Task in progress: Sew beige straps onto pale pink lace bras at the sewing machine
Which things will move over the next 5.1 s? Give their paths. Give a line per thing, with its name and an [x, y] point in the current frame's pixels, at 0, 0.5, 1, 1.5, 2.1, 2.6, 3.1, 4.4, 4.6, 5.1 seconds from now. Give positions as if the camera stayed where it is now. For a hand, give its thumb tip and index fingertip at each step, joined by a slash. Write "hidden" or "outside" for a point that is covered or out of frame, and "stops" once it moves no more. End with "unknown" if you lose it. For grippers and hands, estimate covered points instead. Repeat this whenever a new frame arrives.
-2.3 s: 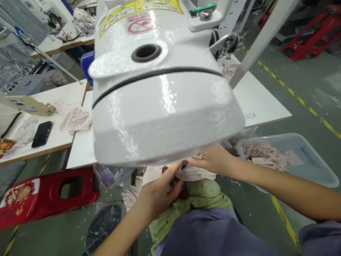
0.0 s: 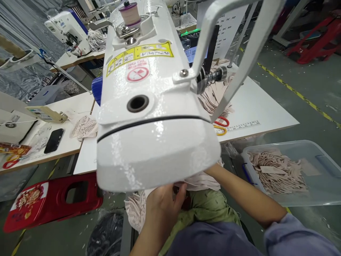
pale pink lace bra: [189, 182] [183, 180] [195, 187] [182, 190] [185, 184] [186, 187] [177, 191] [170, 193] [172, 193] [198, 186]
red and yellow handled scissors: [221, 126] [221, 126] [221, 126] [221, 126] [221, 126] [216, 158] [209, 205] [215, 189] [222, 157] hidden
left hand: [181, 183]/[177, 166] [178, 184]/[168, 169] [212, 236]/[205, 204] [181, 184]/[184, 200] [181, 185]/[183, 200] [180, 185]/[181, 195] [176, 186]/[181, 194] [165, 185]/[165, 198] [166, 185]/[168, 197] [185, 201]/[183, 190]

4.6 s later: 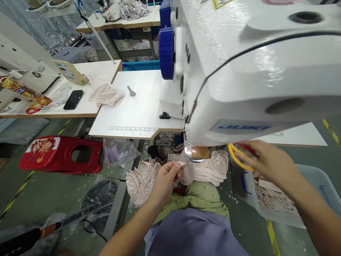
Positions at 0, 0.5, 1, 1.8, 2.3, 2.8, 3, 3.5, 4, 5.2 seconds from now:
pale pink lace bra: [185, 171] [210, 173] [200, 172] [195, 163] [197, 167] [202, 162] [196, 162] [198, 160] [203, 157] [225, 183]
red and yellow handled scissors: [240, 154] hidden hidden hidden hidden [248, 123] stops
left hand: [182, 163]/[179, 174] [195, 182]/[193, 173] [211, 216]/[191, 167] [193, 170]/[196, 155] [192, 167]/[195, 152] [189, 169]/[192, 151] [189, 169]/[191, 151] [193, 169]/[197, 152] [195, 171]/[189, 145] [210, 196]/[212, 203]
right hand: [236, 154]/[235, 149] [213, 162]/[217, 168] [211, 160]/[206, 162] unknown

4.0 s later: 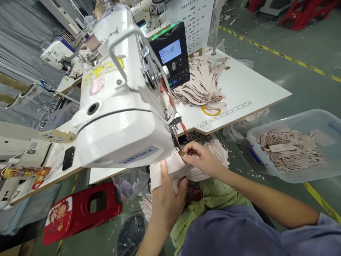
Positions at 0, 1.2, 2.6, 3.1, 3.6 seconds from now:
pale pink lace bra: [178, 164] [196, 182] [213, 155] [158, 203] [147, 207]
pale pink lace bra: hidden hidden hidden [196, 166] [175, 225]
left hand: [181, 178]/[161, 159] [196, 198]/[200, 204] [160, 180]/[162, 170] [151, 206]/[153, 206] [177, 220]/[180, 235]
right hand: [184, 157]/[184, 154] [208, 192]/[208, 197] unknown

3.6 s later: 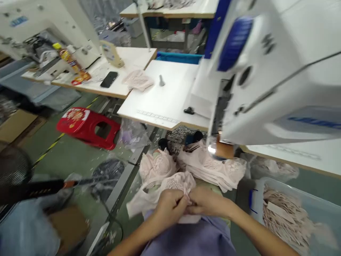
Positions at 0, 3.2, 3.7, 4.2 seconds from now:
pale pink lace bra: [170, 192] [212, 195] [213, 197] [222, 172]
left hand: [178, 191]/[173, 201] [216, 153]/[220, 150] [216, 153]/[217, 150] [208, 152]/[211, 152]

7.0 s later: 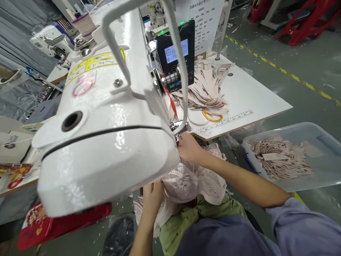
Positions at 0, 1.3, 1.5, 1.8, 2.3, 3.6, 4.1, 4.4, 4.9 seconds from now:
pale pink lace bra: [192, 181] [207, 203] [235, 211] [204, 199] [200, 197] [195, 218] [193, 221] [187, 220] [192, 213]
beige bra strap: hidden [188, 135] [202, 148] [250, 155] [193, 186] [179, 209] [181, 206] [183, 214] [180, 193]
left hand: [157, 173]/[161, 172] [189, 187]/[191, 193] [215, 216]/[208, 225] [170, 201]/[167, 207] [172, 189]/[177, 184] [174, 209]/[179, 211] [177, 200]/[176, 200] [175, 201]/[178, 205] [172, 198]/[177, 202]

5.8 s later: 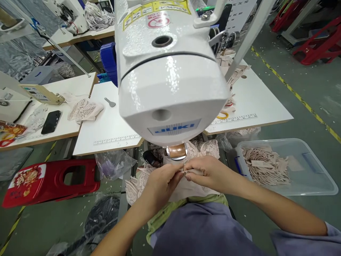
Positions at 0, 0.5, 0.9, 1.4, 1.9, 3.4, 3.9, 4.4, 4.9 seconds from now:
pale pink lace bra: [192, 186] [193, 175] [189, 175] [187, 173] [199, 167] [197, 183] [168, 193] [182, 195] [191, 192]
left hand: [180, 171]/[184, 171] [168, 160]/[174, 155] [165, 162]/[173, 153] [167, 159]/[176, 153] [172, 157]/[176, 153] [180, 174]/[180, 175] [151, 170]/[150, 175] [165, 175]/[171, 172] [173, 169]/[171, 180]
right hand: [187, 174]/[185, 177] [182, 150]/[183, 156] [181, 152]/[177, 149] [187, 154]/[184, 143] [183, 141]/[175, 139] [189, 181]/[198, 189] [161, 164]/[164, 165] [173, 177]/[169, 169] [184, 165]/[180, 166]

